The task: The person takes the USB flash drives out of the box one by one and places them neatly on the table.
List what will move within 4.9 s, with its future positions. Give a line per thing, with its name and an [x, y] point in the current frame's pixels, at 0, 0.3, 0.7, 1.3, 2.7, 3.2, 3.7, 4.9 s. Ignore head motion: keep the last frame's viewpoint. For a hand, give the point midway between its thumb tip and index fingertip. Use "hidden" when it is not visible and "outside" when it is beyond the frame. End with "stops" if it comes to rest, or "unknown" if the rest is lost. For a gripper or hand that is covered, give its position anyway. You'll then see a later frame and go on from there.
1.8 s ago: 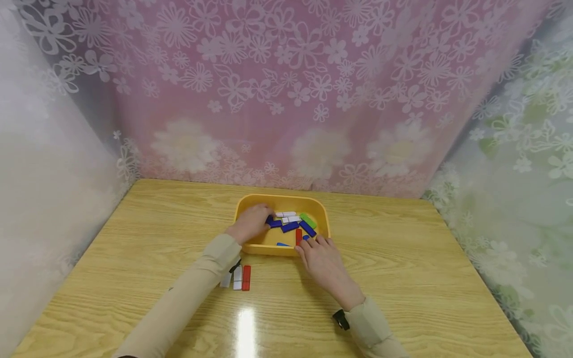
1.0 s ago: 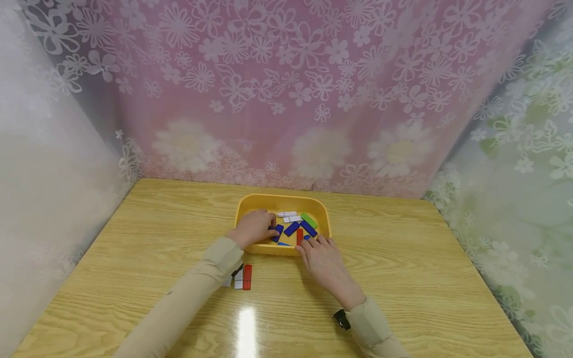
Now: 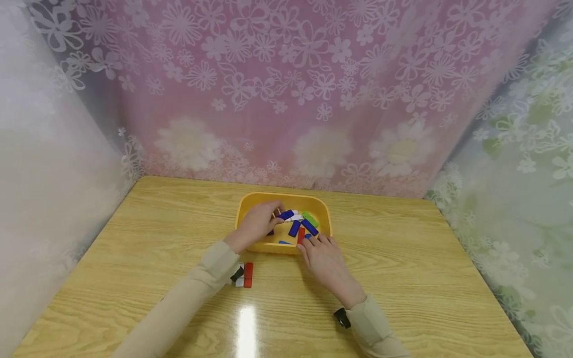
blue USB flash drive: [285, 216] [281, 218] [273, 221] [262, 258] [258, 273] stops
left hand: [290, 218] [288, 219] [282, 216] [273, 253] [271, 272] [270, 253] [275, 219] [275, 232]

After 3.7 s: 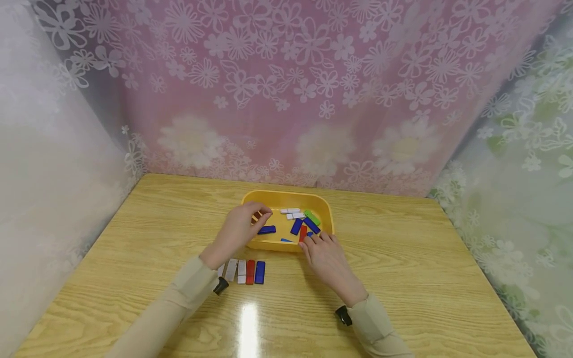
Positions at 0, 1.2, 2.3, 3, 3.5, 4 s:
blue USB flash drive: [267, 230] [272, 229] [279, 220] [279, 261] [273, 270] [272, 272]
left hand: [277, 217] [277, 230] [291, 215] [290, 256] [283, 266] [284, 272]

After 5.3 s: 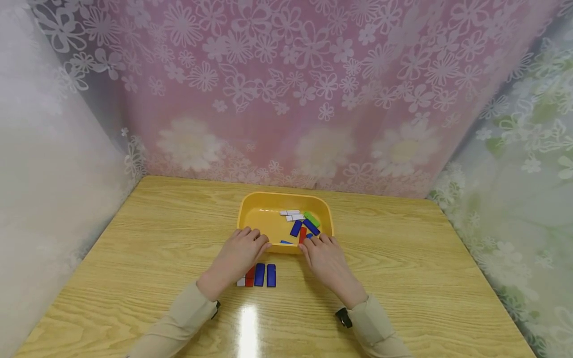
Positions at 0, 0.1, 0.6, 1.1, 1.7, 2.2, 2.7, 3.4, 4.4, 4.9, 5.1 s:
blue USB flash drive: [296, 229] [296, 229] [296, 229] [296, 229] [296, 229] [295, 229] [290, 227] [298, 229] [288, 275] stops
right hand: [308, 247] [308, 247] [308, 248] [309, 242] [305, 224] [299, 229] [293, 226] [302, 223] [292, 270] [291, 270] [290, 274]

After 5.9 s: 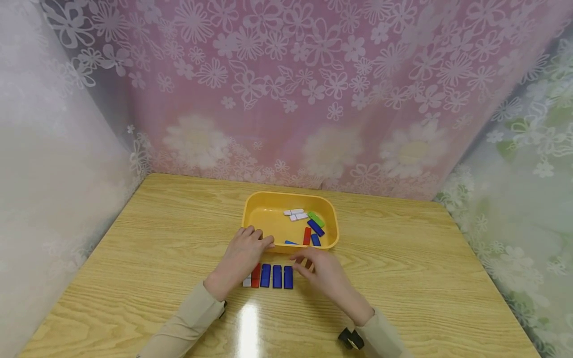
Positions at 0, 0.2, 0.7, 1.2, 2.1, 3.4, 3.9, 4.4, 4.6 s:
red USB flash drive: [307, 236] [307, 236] [307, 236] [307, 233] [305, 230] [304, 265] [301, 277] stops
right hand: [299, 262] [308, 240] [312, 229] [309, 237] [306, 225] [306, 256] [304, 271] stops

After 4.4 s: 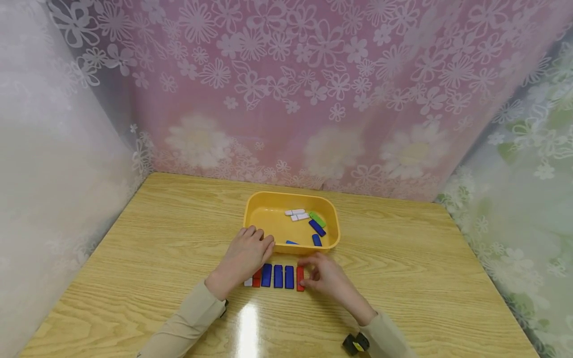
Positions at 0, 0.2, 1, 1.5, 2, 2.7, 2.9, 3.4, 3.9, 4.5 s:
rounded white USB flash drive: [295, 212] [295, 212] [295, 212] [295, 212] [295, 215] [299, 225] [302, 228] [305, 221] [312, 226] [314, 268]
right hand: [305, 273] [305, 274] [311, 250] [308, 215] [301, 218] [302, 229] [303, 234] [306, 221] [315, 219] [316, 260]

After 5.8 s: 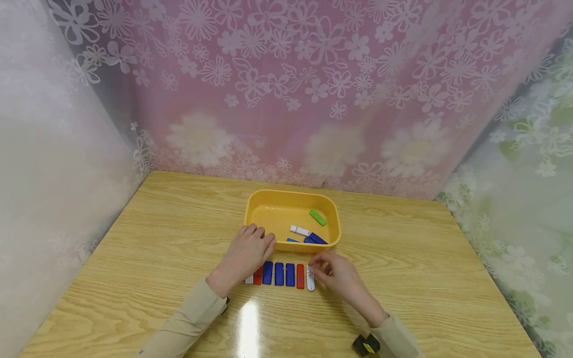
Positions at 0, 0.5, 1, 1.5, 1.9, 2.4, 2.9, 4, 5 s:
rectangular white USB flash drive: [300, 231] [300, 231] [300, 231] [297, 230] [298, 225] [304, 218] [319, 250] [321, 276] [318, 278]
right hand: [316, 268] [320, 239] [305, 225] [301, 230] [302, 226] [305, 215] [322, 239] [327, 268] [332, 247]

